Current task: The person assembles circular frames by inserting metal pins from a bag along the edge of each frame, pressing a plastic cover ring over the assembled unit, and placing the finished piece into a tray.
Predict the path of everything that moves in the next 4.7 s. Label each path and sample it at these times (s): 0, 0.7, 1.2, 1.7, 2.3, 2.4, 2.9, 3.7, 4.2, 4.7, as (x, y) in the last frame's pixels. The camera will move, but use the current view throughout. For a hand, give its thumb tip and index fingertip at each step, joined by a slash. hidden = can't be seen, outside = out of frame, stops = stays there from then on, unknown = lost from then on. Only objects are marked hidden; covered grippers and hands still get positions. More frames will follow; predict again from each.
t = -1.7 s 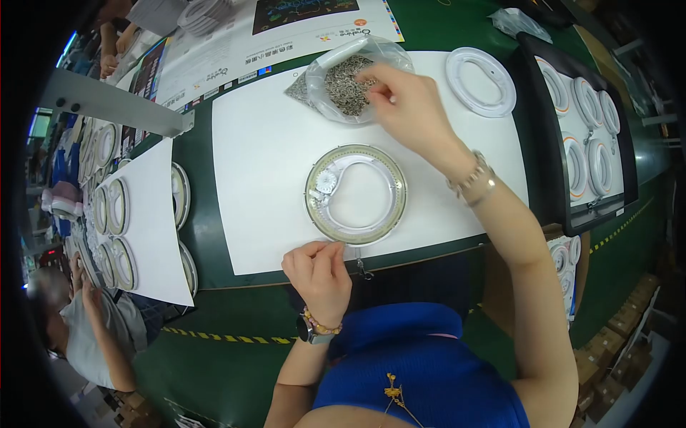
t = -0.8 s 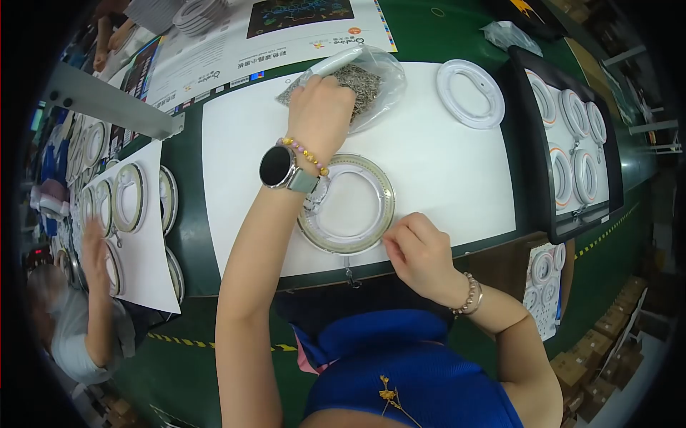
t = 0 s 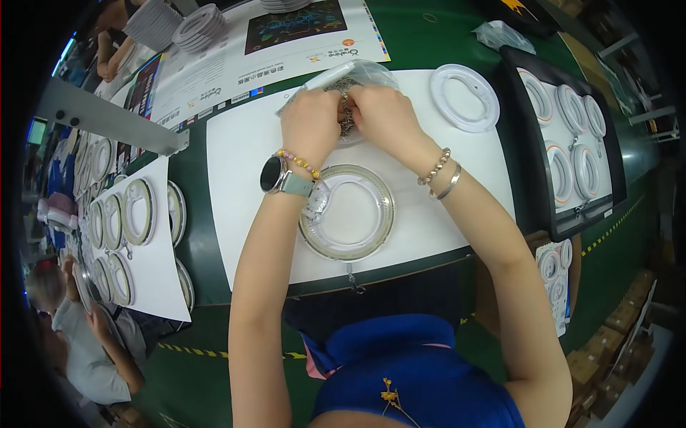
white cover ring with orange stripe: (464, 98) (464, 98) (464, 98) (464, 98) (464, 98) (464, 98) (458, 98) (344, 211) stops
left hand: (330, 113)/(333, 111) (326, 111)/(332, 98) (307, 130)/(294, 104) (306, 260)/(285, 250) (324, 260)/(301, 248) (324, 260)/(300, 246) (299, 266)/(274, 252) (321, 220)/(293, 202) stops
right hand: (359, 113)/(356, 109) (356, 114)/(351, 111) (395, 236)/(395, 233) (395, 242)/(393, 240) (404, 242)/(404, 238) (410, 237)/(411, 233) (438, 113)/(437, 84) (374, 195)/(366, 160) stops

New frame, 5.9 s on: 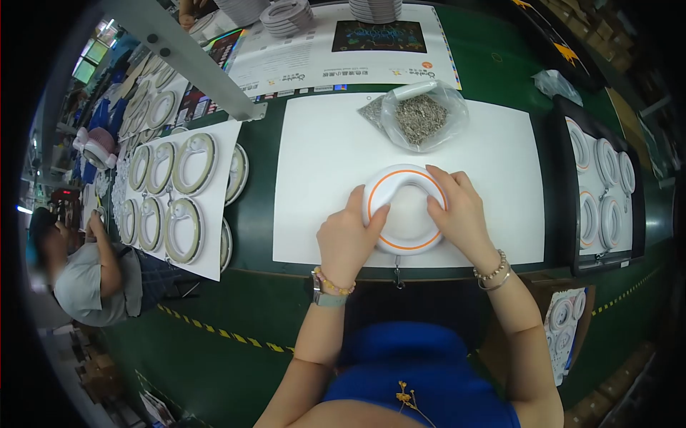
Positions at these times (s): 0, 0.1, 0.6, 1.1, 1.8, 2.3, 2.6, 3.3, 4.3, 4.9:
circular frame with strap and clip: (405, 213) (405, 213) (403, 213) (404, 213) (413, 190) (441, 187) (464, 221) (597, 176) (629, 235) hidden
white cover ring with orange stripe: (405, 209) (406, 210) (404, 209) (404, 209) (414, 186) (441, 183) (461, 213) (596, 172) (632, 233) (628, 231)
left hand: (384, 208)/(360, 189) (385, 210)/(361, 190) (383, 208)/(362, 190) (384, 209)/(361, 190) (391, 178)/(372, 152) (407, 178)/(403, 143) (450, 200)/(444, 165) (569, 195)/(551, 147) (658, 323)/(636, 342) unknown
right hand: (432, 199)/(431, 169) (432, 199)/(431, 168) (432, 199)/(432, 168) (432, 199)/(432, 168) (462, 162)/(451, 156) (472, 139)/(461, 145) (427, 162)/(448, 170) (577, 218)/(591, 214) (624, 211)/(634, 206) (624, 208)/(633, 202)

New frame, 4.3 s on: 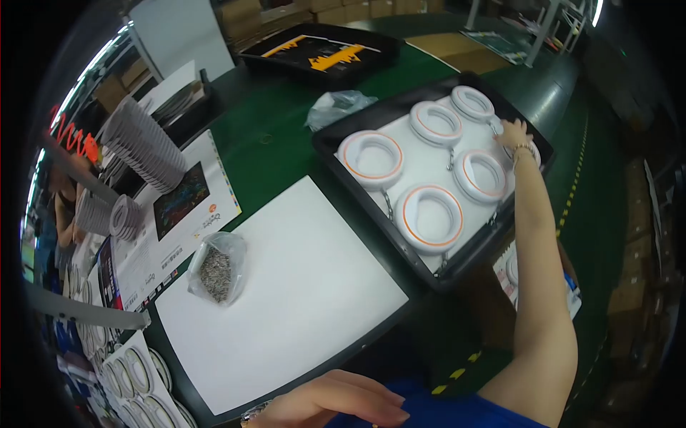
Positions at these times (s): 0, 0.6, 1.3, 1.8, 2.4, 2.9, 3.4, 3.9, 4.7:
white cover ring with orange stripe: (521, 150) (518, 148) (528, 158) (541, 173) (541, 173) (541, 173) (541, 173) (541, 173) hidden
white and gray cardboard sheet: hidden hidden hidden hidden hidden hidden hidden (654, 123) (432, 166)

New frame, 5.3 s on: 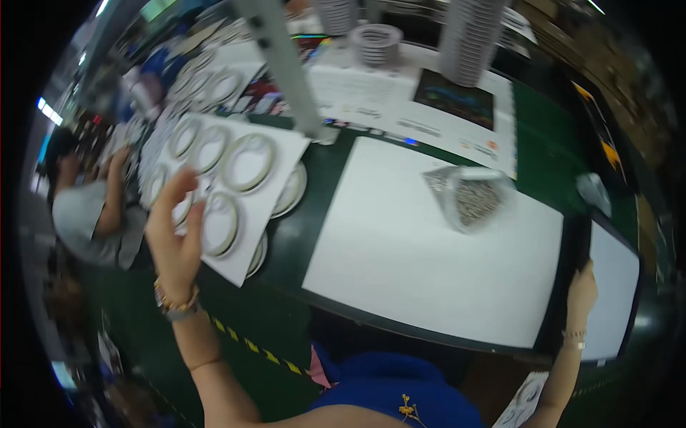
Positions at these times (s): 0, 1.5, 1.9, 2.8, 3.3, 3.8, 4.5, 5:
circular frame with strap and clip: (218, 225) (416, 280) (462, 275) (462, 270) stops
circular frame with strap and clip: (248, 163) (248, 163) (248, 161) (376, 181) stops
circular frame with strap and clip: (182, 209) (182, 209) (182, 209) (182, 209) (179, 196) (245, 230) (341, 249) (340, 249)
left hand: (195, 202)/(188, 173) (412, 328)/(423, 306) (258, 188)/(253, 173) (395, 218)/(392, 203) (181, 213)/(176, 202) (261, 261)/(253, 251) (409, 254)/(412, 233) (454, 255)/(462, 227)
right hand: (579, 271)/(590, 259) (451, 288)/(441, 266) (487, 279)/(487, 259) (480, 263)/(485, 239) (490, 241)/(493, 232) (483, 206)/(482, 201) (475, 250)/(475, 248) (470, 251)/(470, 248)

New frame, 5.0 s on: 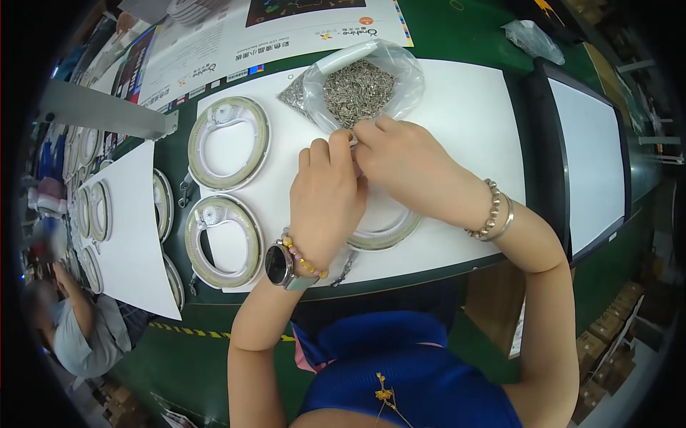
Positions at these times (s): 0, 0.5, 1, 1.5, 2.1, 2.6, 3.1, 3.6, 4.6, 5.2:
left hand: (356, 177)/(346, 138) (348, 101)/(352, 97) (349, 93)/(344, 90) (379, 156)/(380, 143) (375, 164)/(380, 153) (335, 99)/(341, 95) (341, 92)/(343, 92) (305, 97)/(304, 94) (388, 195)/(392, 190) (387, 197)/(395, 192)
right hand: (374, 165)/(372, 160) (397, 167)/(398, 143) (382, 163)/(380, 137) (369, 104)/(367, 94) (374, 96)/(373, 92) (331, 202)/(324, 195) (323, 208)/(314, 197) (350, 141)/(346, 134) (392, 97)/(392, 95) (422, 114)/(415, 106)

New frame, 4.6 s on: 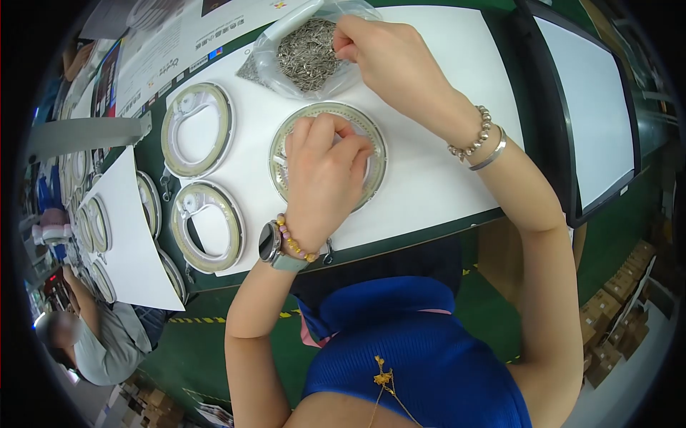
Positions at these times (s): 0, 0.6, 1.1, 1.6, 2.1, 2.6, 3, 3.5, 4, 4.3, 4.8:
left hand: (359, 152)/(362, 146) (358, 155)/(365, 148) (288, 53)/(290, 48) (292, 62)/(291, 63) (290, 57)/(290, 60) (238, 88)/(234, 85) (197, 150)/(176, 133) (310, 188)/(304, 175) (332, 196)/(332, 189) (327, 208)/(342, 190) (321, 196)/(330, 169)
right hand: (345, 47)/(345, 46) (377, 58)/(367, 51) (353, 66)/(349, 66) (322, 55)/(323, 56) (320, 152)/(309, 146) (323, 204)/(311, 197) (323, 208)/(308, 200) (333, 97)/(318, 89) (332, 49)/(327, 44) (334, 43)/(335, 37) (327, 64)/(318, 60)

